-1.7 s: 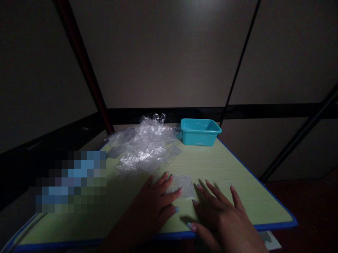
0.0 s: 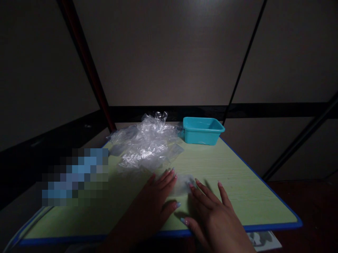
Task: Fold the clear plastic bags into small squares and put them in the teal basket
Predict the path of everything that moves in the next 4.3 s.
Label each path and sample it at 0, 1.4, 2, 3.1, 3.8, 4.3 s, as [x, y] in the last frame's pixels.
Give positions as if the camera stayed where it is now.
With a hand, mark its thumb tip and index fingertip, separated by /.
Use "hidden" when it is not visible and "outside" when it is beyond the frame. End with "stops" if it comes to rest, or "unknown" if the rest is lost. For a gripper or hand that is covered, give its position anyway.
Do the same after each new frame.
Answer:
folded clear plastic bag: [181, 186] [179, 186] [187, 191] [179, 194] stops
left hand: [174, 202]/[179, 178] [170, 191]/[176, 192] [180, 194]/[185, 178] [167, 208]/[166, 200] [168, 216]/[171, 201] [169, 225]/[176, 213]
right hand: [187, 219]/[185, 195] [196, 181]/[194, 185] [202, 180]/[200, 176] [186, 209]/[186, 180] unknown

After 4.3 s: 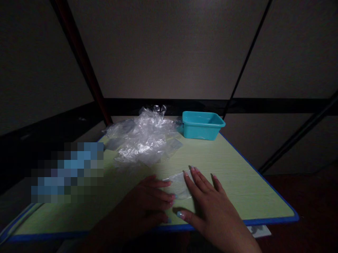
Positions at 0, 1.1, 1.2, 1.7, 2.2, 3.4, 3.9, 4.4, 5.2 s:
folded clear plastic bag: [178, 186] [189, 185] [188, 184] [186, 184] [186, 184] [186, 182] [182, 181] [177, 186] [174, 189]
left hand: [166, 220]/[174, 208] [182, 208]/[186, 194] [180, 209]/[185, 195] [178, 231]/[187, 198] [179, 234]/[187, 199] [180, 231]/[187, 198] [178, 233]/[186, 199] [169, 192]/[167, 190] [160, 178]/[161, 178]
right hand: [180, 212]/[185, 174] [212, 178]/[212, 180] [208, 178]/[211, 182] [203, 177]/[207, 182] [197, 176]/[206, 183] [193, 188]/[188, 174] [185, 192]/[176, 173] [192, 193]/[183, 170] [192, 194]/[171, 180]

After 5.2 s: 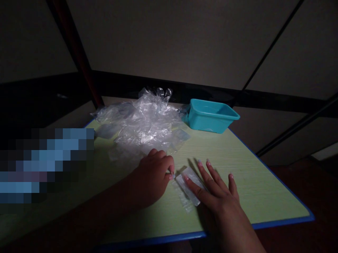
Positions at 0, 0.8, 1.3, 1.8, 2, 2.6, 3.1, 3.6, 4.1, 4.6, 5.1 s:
folded clear plastic bag: [188, 188] [188, 190] [189, 192] [188, 192] [188, 192] [185, 192] [183, 192] [183, 191] [184, 191] [186, 193] [184, 195]
left hand: [169, 175]/[172, 175] [167, 180]/[171, 176] [181, 203]/[179, 202] outside/[182, 210] outside/[183, 211] outside/[182, 212] outside/[181, 212] outside/[181, 210] outside/[185, 205] outside/[188, 209] outside/[188, 217]
right hand: [207, 193]/[184, 178] [203, 193]/[181, 184] [201, 195]/[180, 184] [201, 200]/[188, 190] [200, 201]/[186, 190] [198, 206]/[183, 199] [198, 212]/[180, 197] [196, 213]/[182, 201] [188, 228]/[183, 203] [193, 230]/[188, 202] [182, 246]/[177, 190]

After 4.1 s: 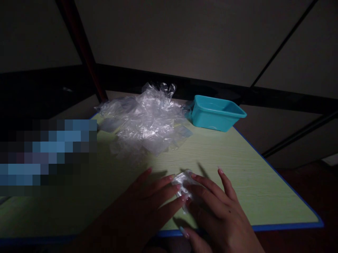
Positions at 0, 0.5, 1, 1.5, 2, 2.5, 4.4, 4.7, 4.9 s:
left hand: outside/[184, 202] outside/[187, 206] outside/[187, 213] outside/[187, 214] outside/[188, 215] outside/[191, 212] [189, 198]/[201, 170] [192, 213]/[201, 170] [191, 217]/[199, 168]
right hand: [186, 224]/[182, 199] [191, 227]/[188, 199] [179, 242]/[177, 186] [183, 225]/[187, 177] [200, 231]/[190, 193] [206, 232]/[191, 207] unknown

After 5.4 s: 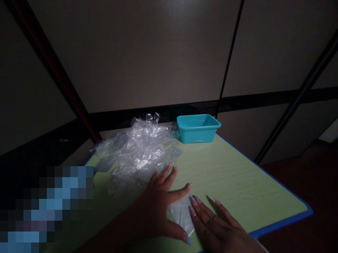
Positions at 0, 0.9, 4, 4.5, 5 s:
left hand: [189, 247]/[190, 186] [190, 250]/[190, 186] [197, 238]/[202, 197] [180, 206]/[191, 185] [185, 219]/[197, 194]
right hand: [204, 234]/[187, 215] [199, 243]/[182, 224] unknown

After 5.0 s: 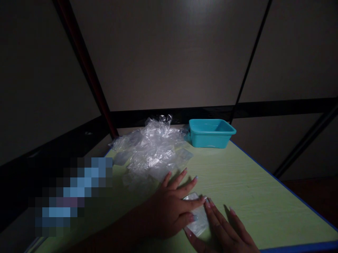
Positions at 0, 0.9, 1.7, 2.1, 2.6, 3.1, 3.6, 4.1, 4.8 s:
folded clear plastic bag: [196, 215] [197, 215] [195, 213] [194, 212] [195, 212] [196, 212] [191, 199] [193, 185] [268, 191]
left hand: [194, 220]/[208, 198] [192, 216]/[204, 197] [201, 244]/[202, 190] [201, 240]/[200, 186] [202, 242]/[198, 186] [203, 242]/[197, 184] [190, 185]/[186, 196] [187, 172]/[185, 183] [199, 137]/[196, 132]
right hand: [208, 249]/[193, 234] outside/[199, 225] [237, 179]/[223, 172] [223, 178]/[213, 176] [205, 186]/[205, 187] [192, 205]/[201, 207] [189, 191]/[197, 191] [198, 184]/[201, 189] [285, 199]/[286, 209]

